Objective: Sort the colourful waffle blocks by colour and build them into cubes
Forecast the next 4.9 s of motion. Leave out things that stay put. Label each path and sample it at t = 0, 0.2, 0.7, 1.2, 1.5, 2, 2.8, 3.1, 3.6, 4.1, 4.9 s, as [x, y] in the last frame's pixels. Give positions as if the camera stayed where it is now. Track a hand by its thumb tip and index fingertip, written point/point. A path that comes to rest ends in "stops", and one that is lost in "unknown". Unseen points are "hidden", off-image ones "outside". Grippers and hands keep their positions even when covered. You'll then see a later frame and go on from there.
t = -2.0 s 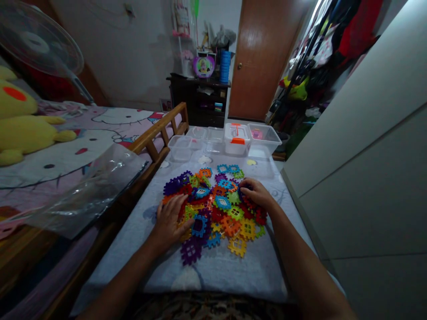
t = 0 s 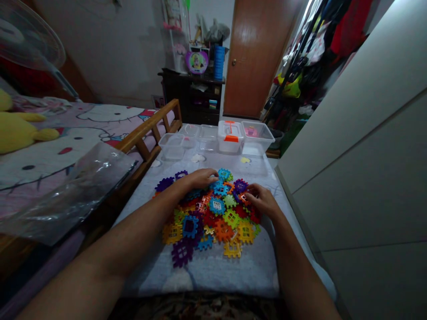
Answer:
purple waffle block: [240, 186] [240, 186] [239, 186] [241, 189] [258, 179] [256, 184] hidden hidden [256, 184] stops
left hand: [217, 180]/[218, 179] [202, 177]/[204, 175] [168, 187]/[167, 184] [170, 189]/[170, 184] [166, 190]/[169, 184] [168, 191]/[168, 186] stops
right hand: [246, 194]/[245, 192] [248, 193]/[246, 192] [250, 192]/[240, 185] [249, 188]/[246, 186] [263, 180]/[264, 177] [260, 184]/[261, 184] [252, 187]/[252, 183] [247, 185]/[248, 182] [239, 202]/[238, 191] [243, 196]/[243, 197] [241, 202]/[236, 192]

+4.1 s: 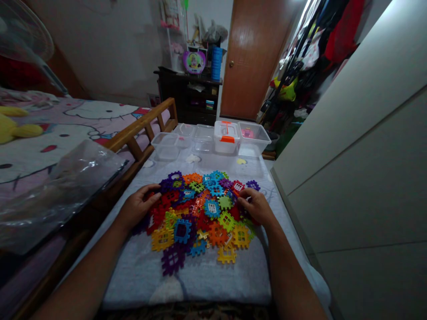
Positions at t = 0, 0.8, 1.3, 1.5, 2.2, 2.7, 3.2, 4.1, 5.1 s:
purple waffle block: [253, 186] [253, 186] [253, 186] [253, 186] [254, 185] [254, 185] [256, 184] [256, 172] hidden
purple waffle block: hidden hidden [240, 193] [256, 177] [255, 184] [254, 183] [257, 182] [256, 172] hidden
right hand: [239, 198]/[238, 198] [236, 204]/[232, 193] [239, 195]/[236, 193] [255, 184]/[255, 183] [252, 189]/[258, 180] [250, 188]/[259, 179] [254, 186]/[261, 180] [254, 174]/[261, 172] [248, 174]/[247, 172]

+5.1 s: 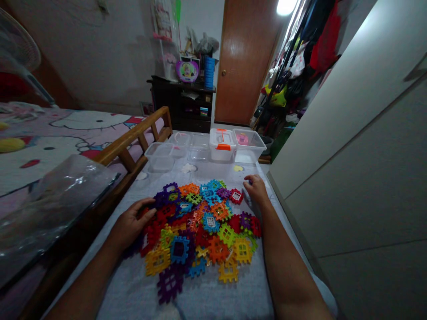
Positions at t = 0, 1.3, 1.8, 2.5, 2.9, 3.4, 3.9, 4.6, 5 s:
blue waffle block: hidden hidden hidden hidden hidden [212, 207] [210, 205] [206, 202] [203, 204]
lime green waffle block: hidden hidden hidden [211, 201] [213, 197] [223, 189] hidden hidden hidden
right hand: [246, 182]/[244, 180] [225, 188]/[224, 181] [217, 197]/[213, 195] [218, 195]/[216, 194] [214, 210]/[207, 198] [224, 188]/[222, 188] [208, 220]/[203, 201] [205, 214]/[199, 199] [201, 214]/[191, 197]

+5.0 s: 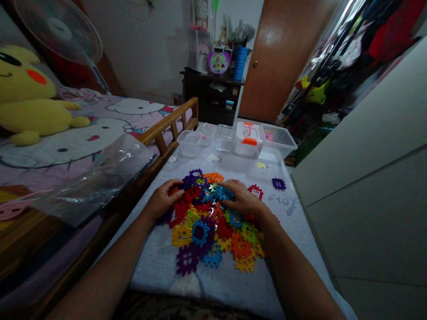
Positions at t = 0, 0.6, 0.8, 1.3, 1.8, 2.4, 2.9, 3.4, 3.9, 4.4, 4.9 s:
blue waffle block: [225, 193] [227, 190] [253, 176] [261, 180] [261, 179] [261, 181] [263, 179] stops
right hand: [223, 202]/[215, 185] [225, 200]/[221, 181] [251, 183]/[250, 166] [262, 186]/[263, 172] [264, 186]/[259, 171] [266, 181]/[264, 171] [266, 185]/[261, 171] [261, 189]/[257, 179] [260, 198]/[260, 188] [264, 195]/[268, 189] [256, 191]/[257, 193]

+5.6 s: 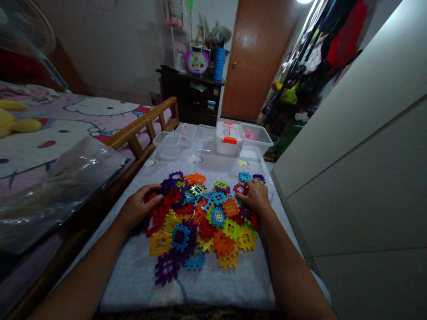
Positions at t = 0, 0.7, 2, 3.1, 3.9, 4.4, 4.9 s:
red waffle block with white window: [240, 188] [251, 193] [230, 175] stops
right hand: [237, 194]/[245, 188] [249, 197]/[256, 193] [230, 181]/[231, 172] [220, 188]/[222, 182] [225, 197]/[226, 182] [222, 199]/[222, 184] [198, 191]/[203, 184]

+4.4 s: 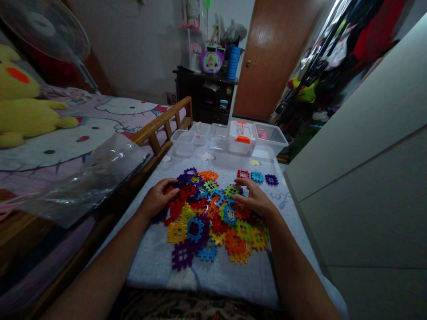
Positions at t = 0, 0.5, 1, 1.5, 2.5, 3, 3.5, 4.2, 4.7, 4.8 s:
lime green waffle block: [210, 186] [210, 185] [211, 183] [218, 181] [234, 178] [228, 172] stops
right hand: [234, 196]/[234, 182] [211, 187]/[216, 181] [209, 188]/[217, 182] unknown

